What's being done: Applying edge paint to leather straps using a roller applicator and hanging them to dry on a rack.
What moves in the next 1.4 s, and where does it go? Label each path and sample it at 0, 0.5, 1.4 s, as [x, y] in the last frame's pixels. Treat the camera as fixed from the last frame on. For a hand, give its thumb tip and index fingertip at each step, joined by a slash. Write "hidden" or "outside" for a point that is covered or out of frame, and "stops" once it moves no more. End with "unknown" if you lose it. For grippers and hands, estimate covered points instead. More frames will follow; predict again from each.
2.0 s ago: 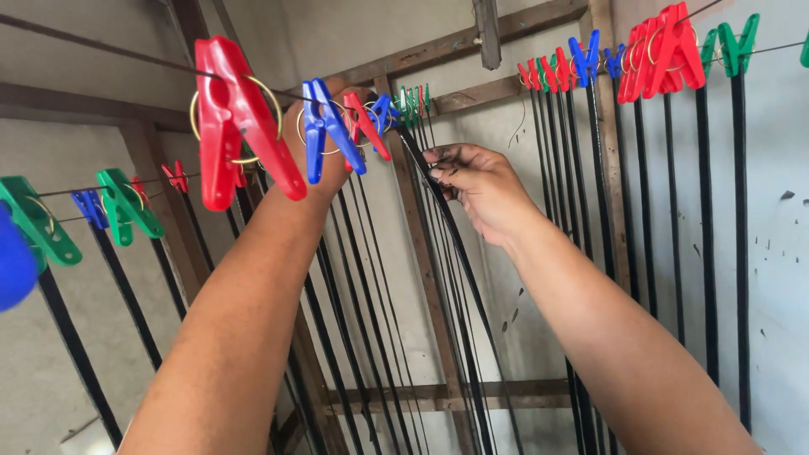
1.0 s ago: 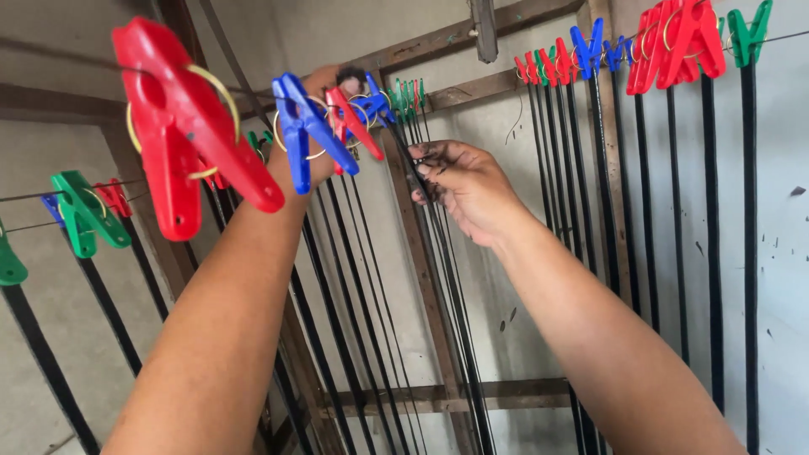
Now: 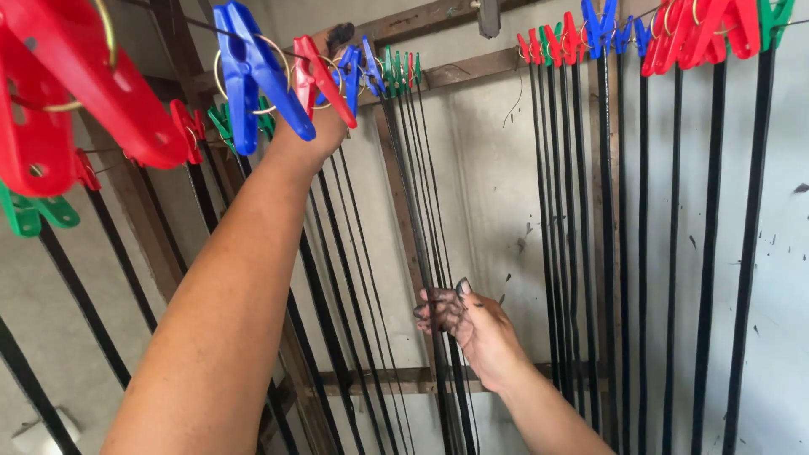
left hand: [340, 101]/[345, 57] [344, 86]/[349, 69] [304, 71]/[281, 39]
right hand: [465, 286]/[425, 296] [464, 326]/[426, 337] [474, 350]/[439, 357]

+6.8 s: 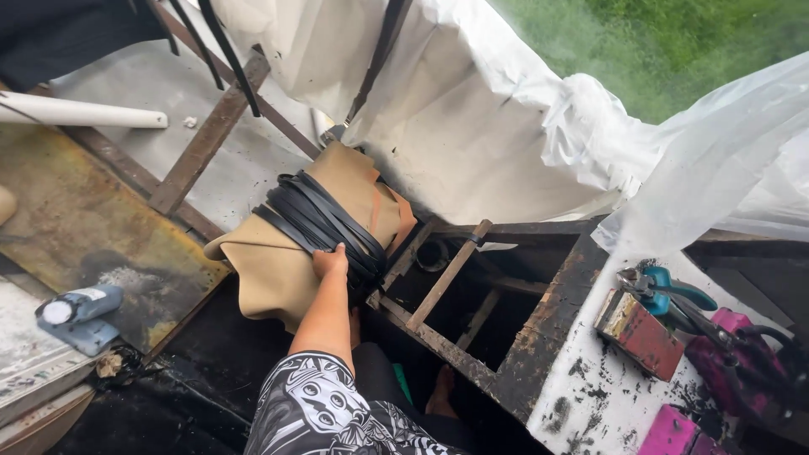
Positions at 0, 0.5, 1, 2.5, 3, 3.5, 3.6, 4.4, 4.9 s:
black leather strap: hidden [327, 242] [345, 326] [477, 438] [363, 416] outside outside outside outside
left hand: [339, 246]/[330, 252] [337, 242]/[329, 246] [341, 320]/[345, 315] [472, 401]/[484, 384] [215, 365]/[233, 361] outside outside outside [569, 423]/[591, 418]

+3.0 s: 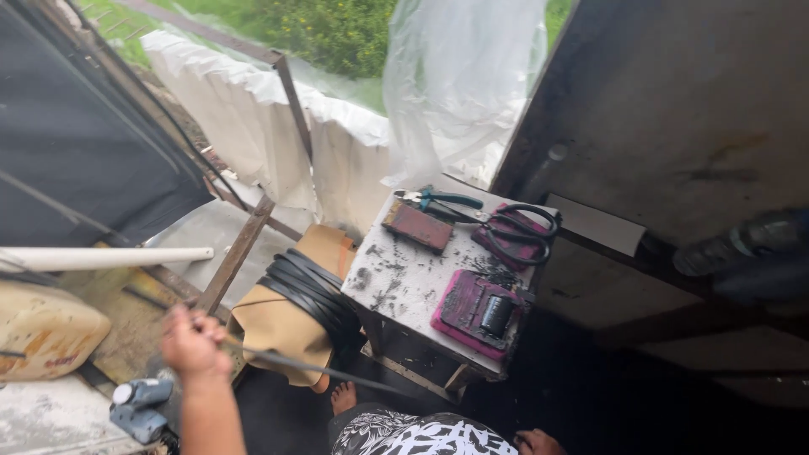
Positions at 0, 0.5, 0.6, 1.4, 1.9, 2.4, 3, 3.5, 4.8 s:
black leather strap: [297, 364] [471, 412] [485, 423] [512, 353] [460, 293] [480, 293] [456, 286] [466, 294] [542, 328]
left hand: [181, 309]/[193, 308] [438, 414]/[450, 379] [479, 434]/[492, 408] [379, 337]/[391, 318] [351, 263]/[356, 252] [421, 282]/[426, 269] [397, 265]/[401, 261] [411, 272]/[412, 271] [504, 314]/[505, 310]
right hand: [518, 440]/[515, 429] [499, 437]/[497, 424] [494, 434]/[502, 431] [615, 402]/[619, 366] [546, 333]/[546, 318] [532, 313]/[526, 304] [513, 308]/[503, 310] [524, 316]/[518, 320] [591, 355]/[580, 339]

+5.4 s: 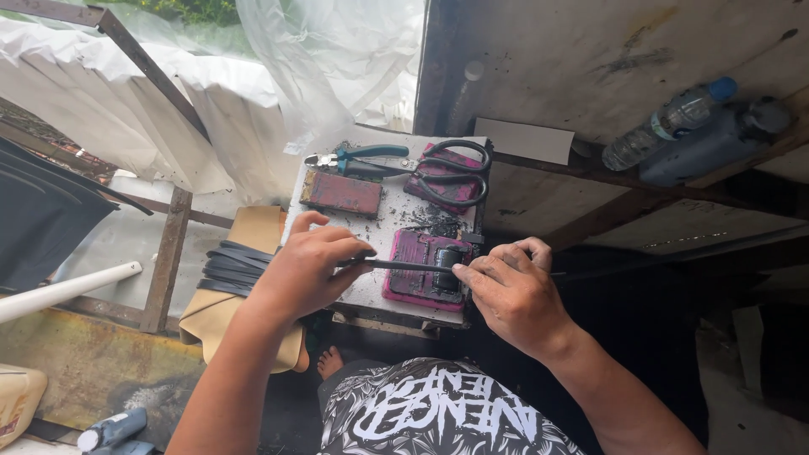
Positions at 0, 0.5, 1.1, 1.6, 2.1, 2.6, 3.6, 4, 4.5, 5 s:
black leather strap: [417, 267] [436, 274] [498, 285] [474, 287] [402, 259] [392, 251] [420, 267] [476, 277] [509, 286] [508, 293]
left hand: [367, 266]/[370, 255] [387, 265]/[384, 266] [449, 279]/[446, 275] [441, 283]/[446, 271] [337, 253]/[340, 244] [324, 239]/[324, 234] [362, 252]/[359, 254] [410, 263]/[411, 263] [450, 276]/[446, 271] [466, 278]/[464, 271]
right hand: [472, 278]/[460, 276] [496, 288]/[481, 285] [564, 302]/[548, 298] [507, 288]/[493, 285] [473, 271]/[462, 270] [464, 260]/[454, 260] [495, 281]/[481, 280] [550, 293]/[538, 291] [585, 302]/[571, 296] [563, 295]/[540, 287]

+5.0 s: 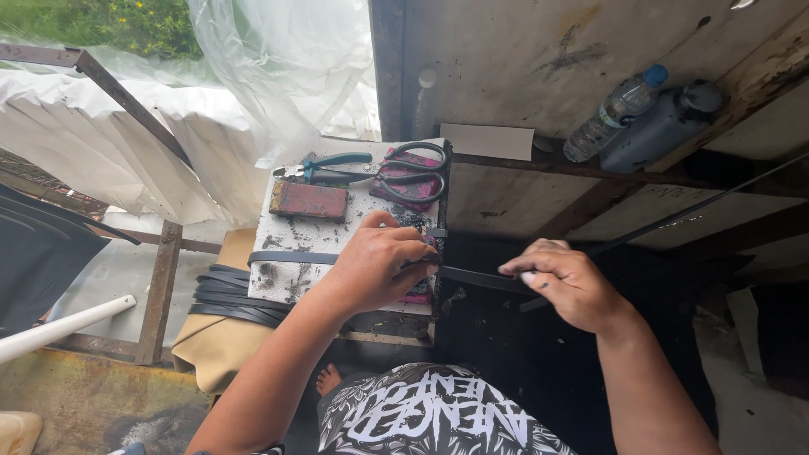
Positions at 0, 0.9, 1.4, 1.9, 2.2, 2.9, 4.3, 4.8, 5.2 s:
black leather strap: [474, 278] [381, 261] [437, 268] [470, 270] [475, 278] [414, 268] [425, 267] [473, 273] [482, 271]
left hand: [432, 267]/[430, 261] [322, 258]/[324, 254] [372, 264]/[369, 265] [407, 265]/[405, 260] [420, 265]/[413, 259] [358, 269]/[359, 253] [357, 256]/[358, 257] [404, 264]/[402, 264] [417, 261]/[415, 255]
right hand: [526, 275]/[505, 270] [457, 268]/[439, 267] [513, 278]/[494, 278] [544, 283]/[530, 278] [551, 282]/[531, 279] [479, 271]/[460, 266] [502, 276]/[487, 276] [552, 286]/[535, 283] [555, 283]/[544, 278]

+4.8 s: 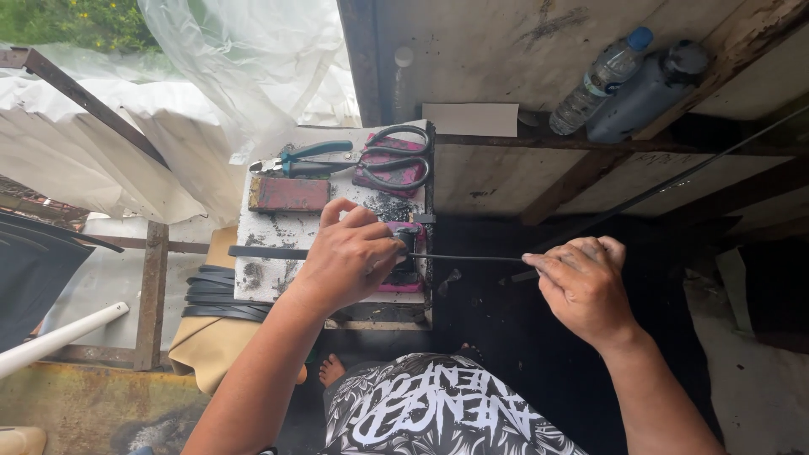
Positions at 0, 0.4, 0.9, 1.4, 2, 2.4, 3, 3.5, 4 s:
black leather strap: [465, 258] [474, 255] [472, 258] [400, 253] [371, 252] [422, 257] [472, 258] [468, 266] [439, 276]
left hand: [394, 254]/[393, 254] [408, 250]/[404, 244] [423, 249]/[419, 241] [339, 257]/[341, 238] [307, 253]/[308, 248] [354, 254]/[351, 257] [403, 252]/[398, 248] [418, 252]/[415, 244] [248, 306]/[206, 281]
right hand: [546, 265]/[529, 263] [549, 262]/[537, 257] [526, 250]/[502, 254] [468, 254]/[452, 250] [449, 251]/[434, 252] [502, 262]/[487, 263] [547, 265]/[530, 262] [525, 269]/[506, 266] [508, 280]/[490, 277]

